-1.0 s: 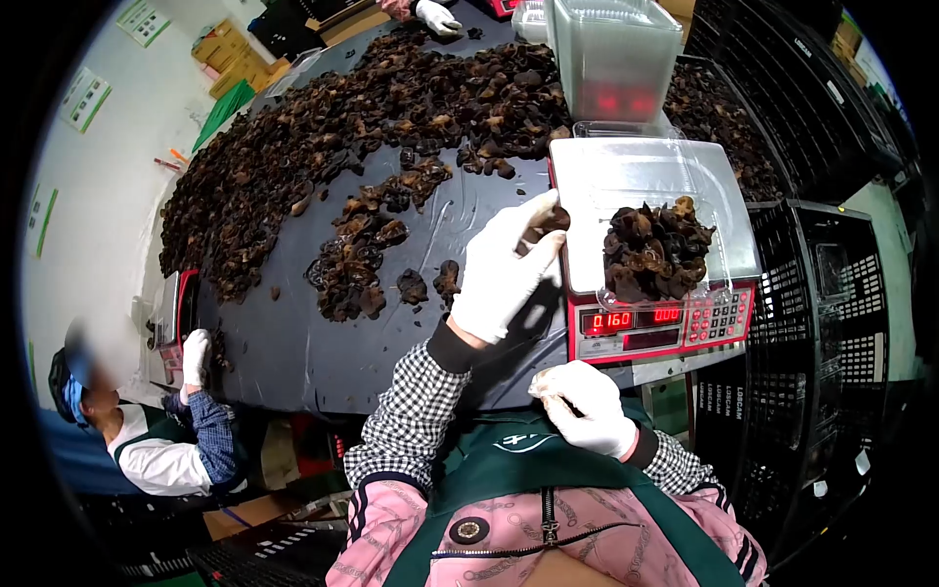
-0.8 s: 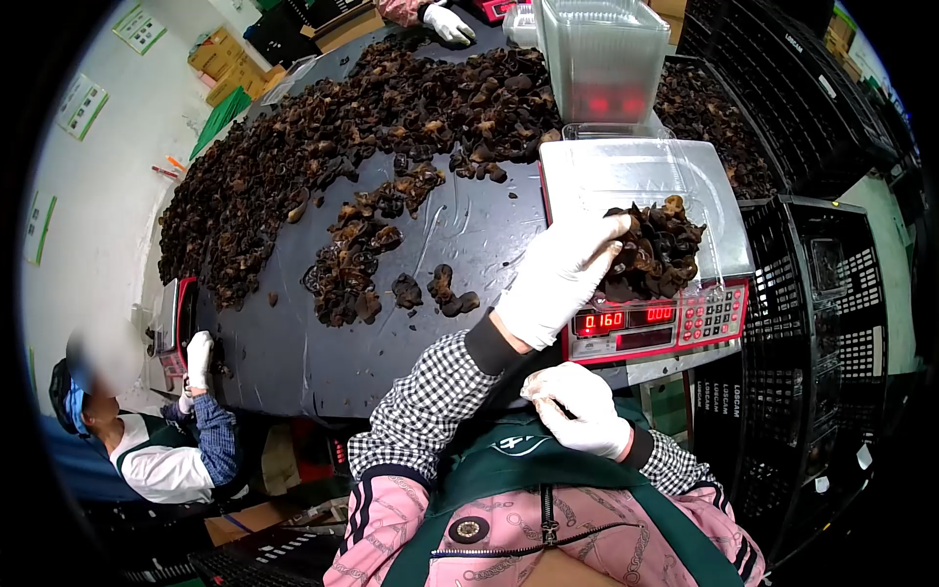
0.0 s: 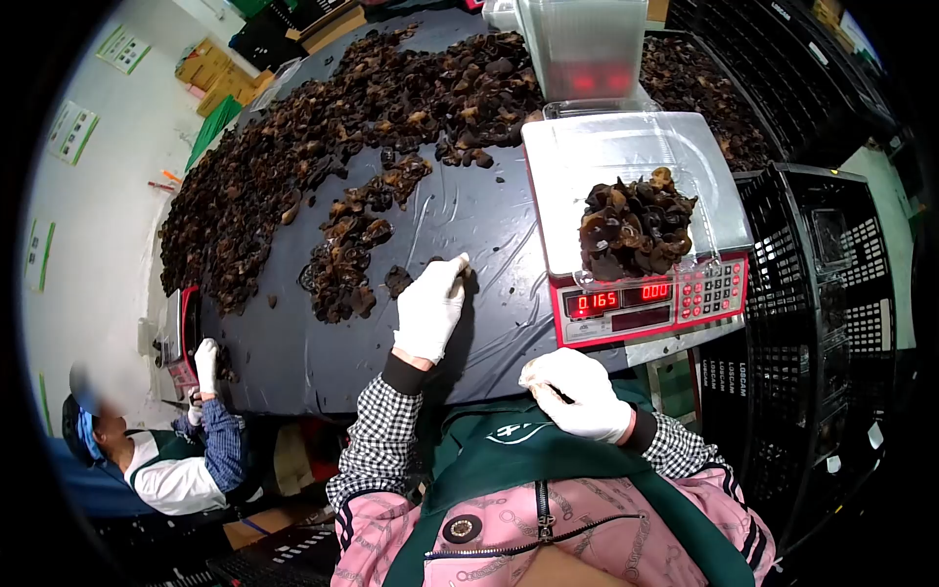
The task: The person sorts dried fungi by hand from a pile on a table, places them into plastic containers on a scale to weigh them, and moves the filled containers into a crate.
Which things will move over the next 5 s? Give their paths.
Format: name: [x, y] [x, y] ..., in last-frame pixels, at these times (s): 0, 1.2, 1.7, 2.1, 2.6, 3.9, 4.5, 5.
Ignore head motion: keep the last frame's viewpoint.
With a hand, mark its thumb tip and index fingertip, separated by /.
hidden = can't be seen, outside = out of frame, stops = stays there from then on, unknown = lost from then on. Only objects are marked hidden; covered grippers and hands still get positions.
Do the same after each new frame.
rounded brown fungus piece: [461, 274] [535, 224] [639, 167] [639, 174] hidden hidden hidden hidden
left hand: [457, 280]/[465, 259] [524, 252]/[519, 221] [614, 191]/[606, 148] [594, 197]/[614, 180] [617, 189]/[649, 182] [552, 92]/[545, 106] [589, 241]/[594, 203] [578, 280]/[560, 223]
right hand: [538, 384]/[531, 381] [548, 391]/[549, 384] [563, 385]/[564, 378] [565, 384]/[566, 377] [579, 383]/[581, 379] [778, 289]/[759, 307] [748, 271]/[712, 267] [717, 273]/[708, 274]

